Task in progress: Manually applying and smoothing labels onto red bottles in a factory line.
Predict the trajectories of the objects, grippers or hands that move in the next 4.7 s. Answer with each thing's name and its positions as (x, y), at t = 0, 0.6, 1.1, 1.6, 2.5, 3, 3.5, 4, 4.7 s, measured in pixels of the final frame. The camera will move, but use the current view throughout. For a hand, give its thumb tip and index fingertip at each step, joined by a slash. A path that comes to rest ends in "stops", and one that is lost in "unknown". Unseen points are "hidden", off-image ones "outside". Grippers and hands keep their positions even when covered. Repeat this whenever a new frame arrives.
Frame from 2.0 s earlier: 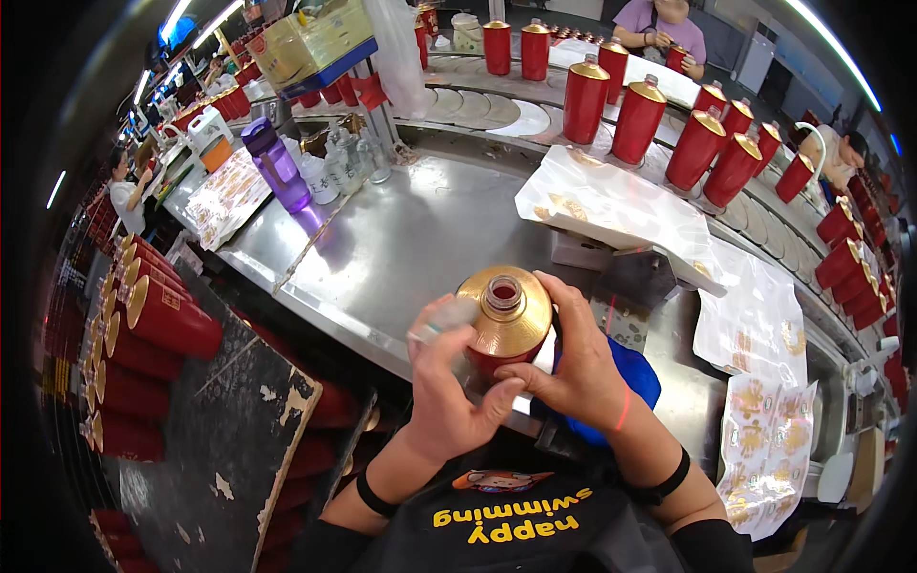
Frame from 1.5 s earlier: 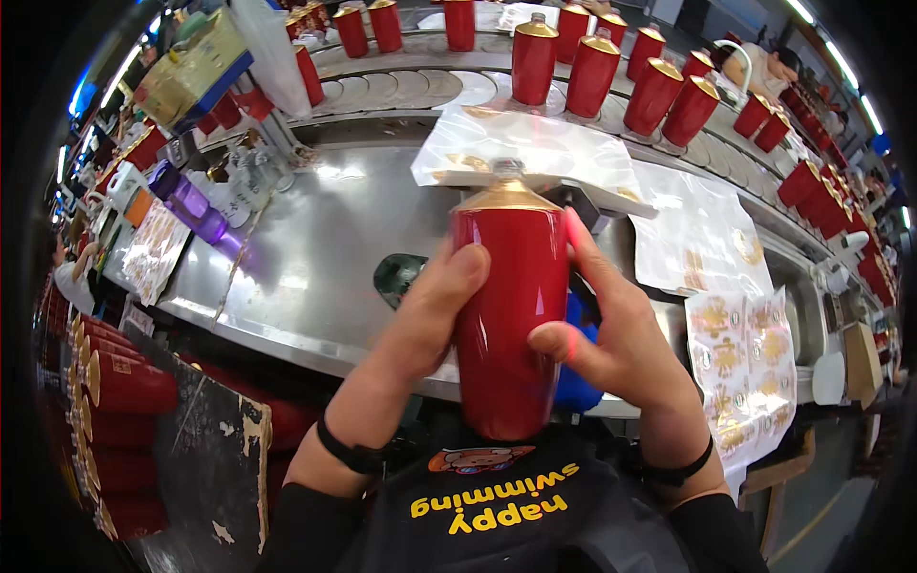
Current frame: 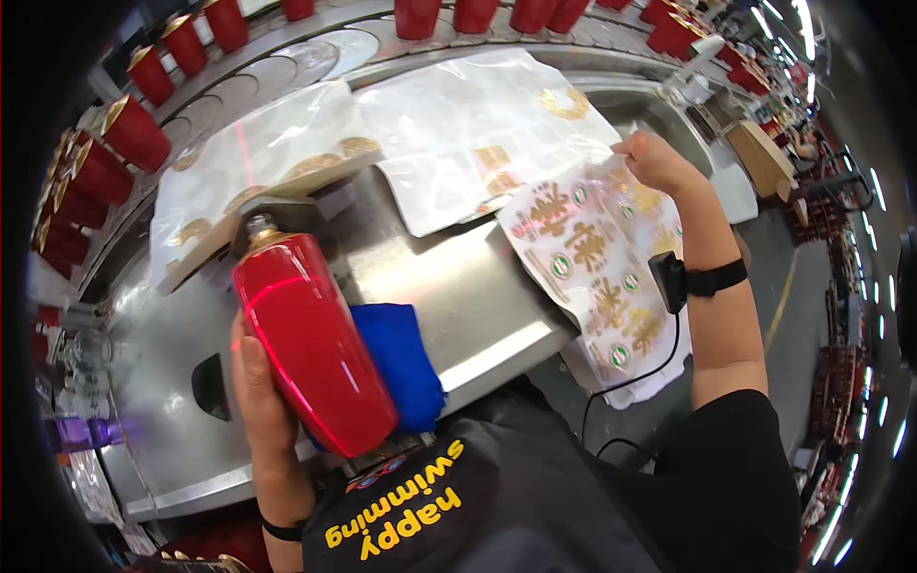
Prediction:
red bottle with gold top: (312, 341) (296, 333) (295, 332) (300, 333) (314, 344) (316, 338) (303, 351) (298, 346) (274, 317)
large gold character label: hidden hidden hidden hidden (467, 101) (340, 245) (302, 336) (298, 338) (279, 321)
sheet of gold character labels: (595, 265) (589, 255) (580, 249) (597, 240) stops
dark green scraper: hidden hidden hidden hidden hidden outside (338, 189) (327, 257) (309, 251)
left hand: (235, 340)/(264, 294) (224, 333)/(256, 300) (223, 332)/(259, 301) (228, 334)/(265, 299) (369, 430)/(264, 335) (388, 434)/(277, 355) (348, 401)/(301, 340) (310, 363)/(257, 295) (304, 364)/(253, 289)
right hand: (630, 161)/(616, 153) (690, 215)/(694, 218) (650, 178)/(659, 176) (676, 158)/(681, 153) (473, 72)/(480, 67) (369, 153)/(413, 93) (293, 255)/(292, 236) (314, 324)/(279, 265) (309, 330)/(262, 265)

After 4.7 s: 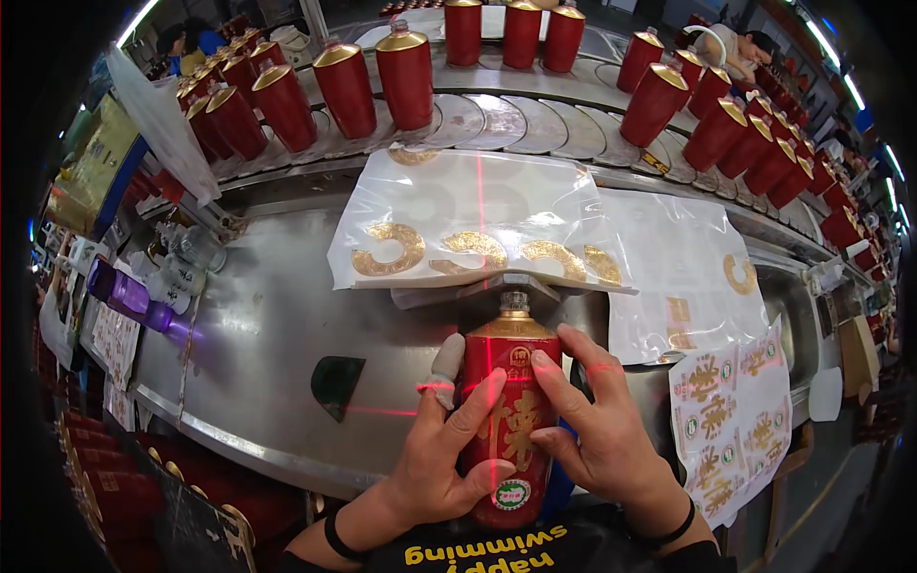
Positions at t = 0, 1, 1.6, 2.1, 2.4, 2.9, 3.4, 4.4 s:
red bottle with gold top: (509, 415) (487, 405) (472, 408) (440, 385) (432, 386) (423, 380) (418, 381) (415, 387)
large gold character label: (513, 423) (492, 408) (471, 420) (431, 386) (421, 386) (411, 378) (404, 386) (405, 389)
dark green scraper: (579, 378) (550, 376) hidden hidden hidden (451, 261) (499, 408) (513, 419)
left hand: (518, 473)/(498, 375) (503, 469)/(472, 367) (453, 458)/(450, 342) (437, 452)/(427, 323) (432, 454)/(414, 333) (424, 450)/(405, 327) (381, 419)/(388, 318) (436, 477)/(446, 399)
right hand: (527, 438)/(529, 365) (502, 442)/(500, 362) (497, 408)/(500, 334) (467, 386)/(470, 307) (453, 398)/(455, 317) (450, 280)/(457, 259) (495, 439)/(484, 410) (511, 429)/(515, 393)

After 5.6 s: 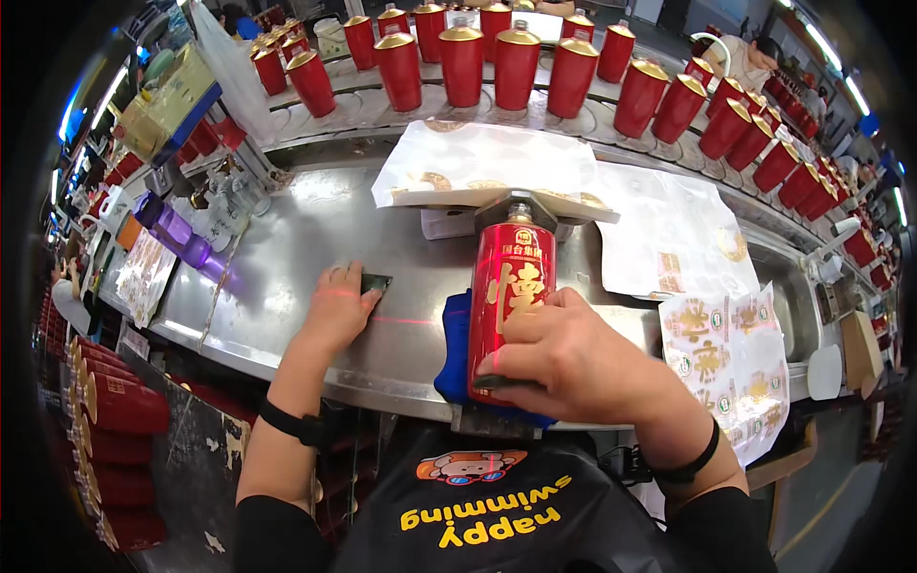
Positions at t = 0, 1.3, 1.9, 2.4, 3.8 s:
dark green scraper: (372, 289) (431, 338) (489, 351) (454, 264) (477, 311)
dark green scraper: (499, 381) (589, 341) (550, 350) (590, 277) (542, 310)
left hand: (377, 294)/(364, 264) (447, 319)/(444, 303) (484, 323)/(478, 304) (455, 259)/(451, 248) (477, 296)/(472, 277)
right hand: (513, 359)/(507, 342) (574, 332)/(579, 317) (548, 332)/(558, 313) (576, 273)/(583, 258) (539, 287)/(550, 275)

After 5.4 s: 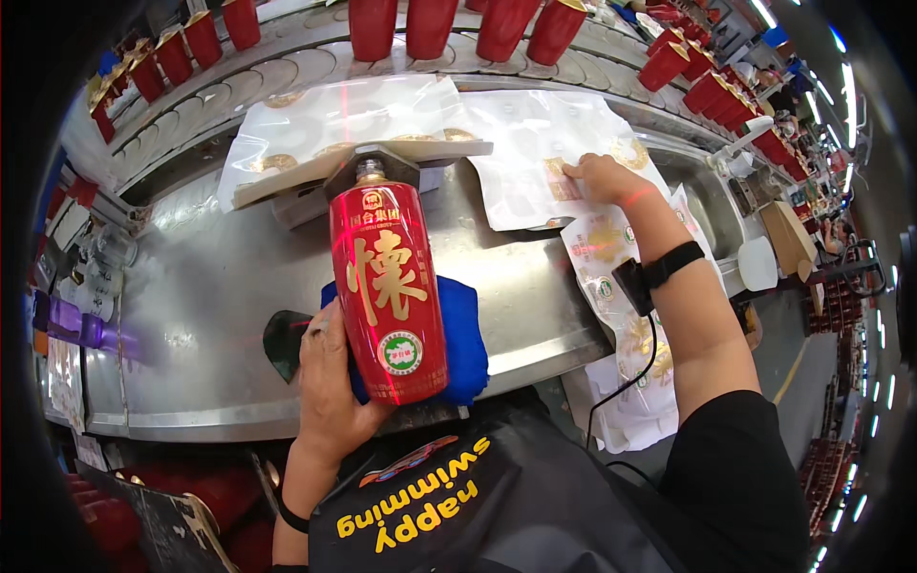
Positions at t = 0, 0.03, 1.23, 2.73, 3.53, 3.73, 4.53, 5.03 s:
red bottle with gold top: (388, 286) (388, 288) (394, 331) stops
large gold character label: (387, 279) (387, 281) (401, 346) stops
dark green scraper: hidden hidden (583, 229) (528, 246) hidden hidden (524, 295) (537, 223)
small gold text label: (559, 170) (558, 171) (542, 195) (438, 276) (420, 292) (416, 280) (419, 296) (410, 273)
small gold text label: (565, 191) (564, 191) (516, 203) (464, 251) (443, 236) (437, 223) (440, 243) (467, 220)
left hand: (398, 382)/(339, 302) (398, 382)/(339, 302) (414, 361)/(387, 321) (435, 252)/(428, 248) (402, 204)/(416, 220) (385, 195)/(393, 204) (394, 208)/(395, 221) (402, 227)/(409, 240)
right hand: (573, 187)/(564, 177) (572, 189)/(563, 179) (552, 181)/(540, 184) (484, 261)/(492, 251) (475, 275)/(465, 255) (444, 315)/(443, 299) (482, 269)/(471, 259) (491, 228)/(500, 218)

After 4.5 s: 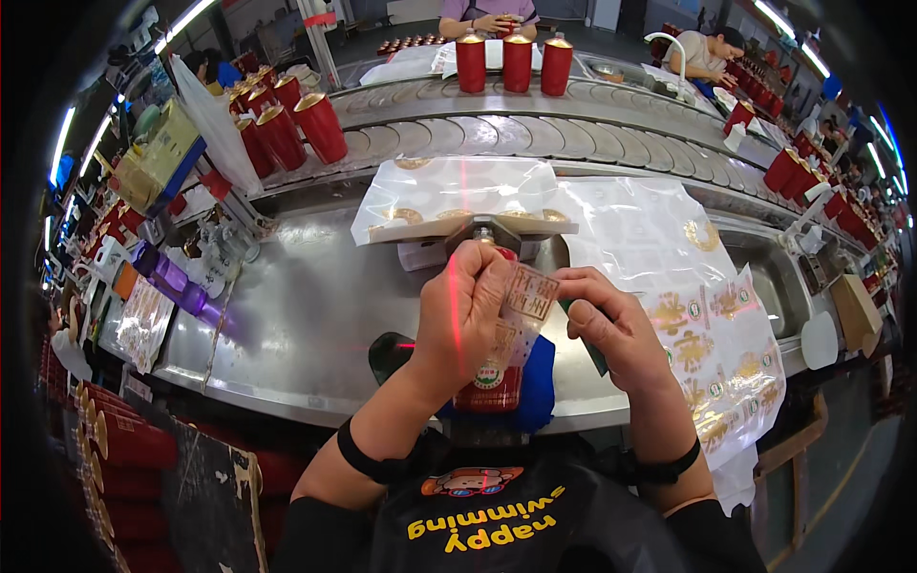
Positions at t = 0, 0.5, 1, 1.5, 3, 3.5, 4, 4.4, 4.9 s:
large gold character label: (489, 367) (489, 367) (489, 367) (489, 367) (512, 311) hidden hidden hidden hidden
dark green scraper: (590, 341) (607, 287) (572, 308) (530, 332) hidden hidden hidden hidden (526, 295)
small gold text label: (510, 337) (506, 317) (491, 324) (481, 292) (651, 221) (554, 262) (491, 308) stops
small gold text label: (532, 292) (555, 280) (607, 264) stops
left hand: (502, 261)/(501, 272) (506, 275)/(509, 287) (480, 263)/(487, 273) (442, 242)/(448, 245) (476, 416)/(468, 339) (493, 419)/(464, 323) (479, 326)/(439, 263) (482, 299)/(447, 252) (465, 291)/(447, 255)
right hand: (560, 315)/(554, 309) (572, 288)/(580, 281) (631, 248)/(634, 240) (489, 334)/(495, 319) (657, 217)/(662, 216) (586, 253)/(597, 242) (503, 286)/(514, 275) (507, 323)/(501, 279) (497, 335)/(493, 282)

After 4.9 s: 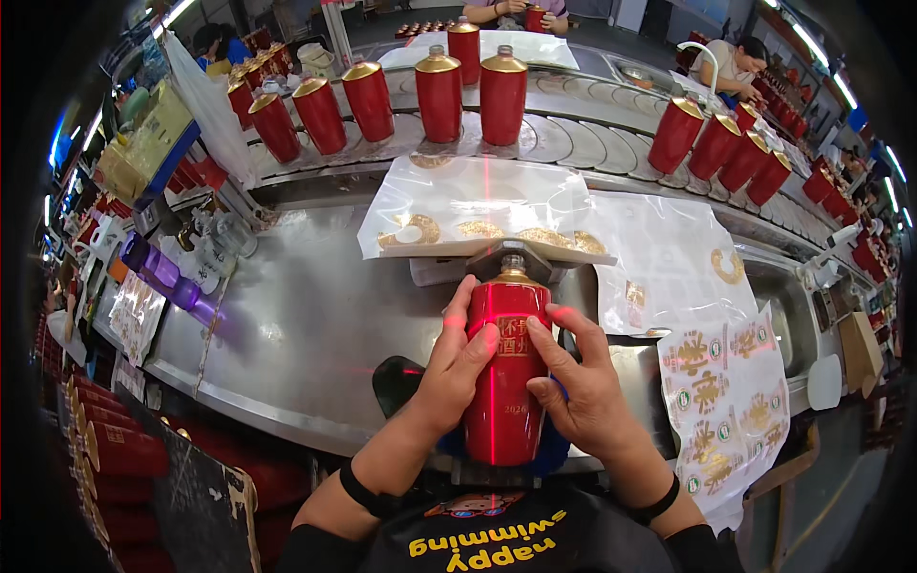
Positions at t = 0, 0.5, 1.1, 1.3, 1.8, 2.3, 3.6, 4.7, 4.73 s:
dark green scraper: (565, 344) (562, 343) (562, 344) (562, 345) (561, 344) (537, 306) (525, 320) (728, 223) (721, 195)
left hand: (497, 332)/(474, 281) (502, 327)/(479, 278) (503, 333)/(473, 279) (499, 339)/(474, 280) (504, 345)/(472, 279) (513, 346)/(466, 276) (501, 448)/(446, 368) (506, 391)/(516, 335) (497, 385)/(508, 334)

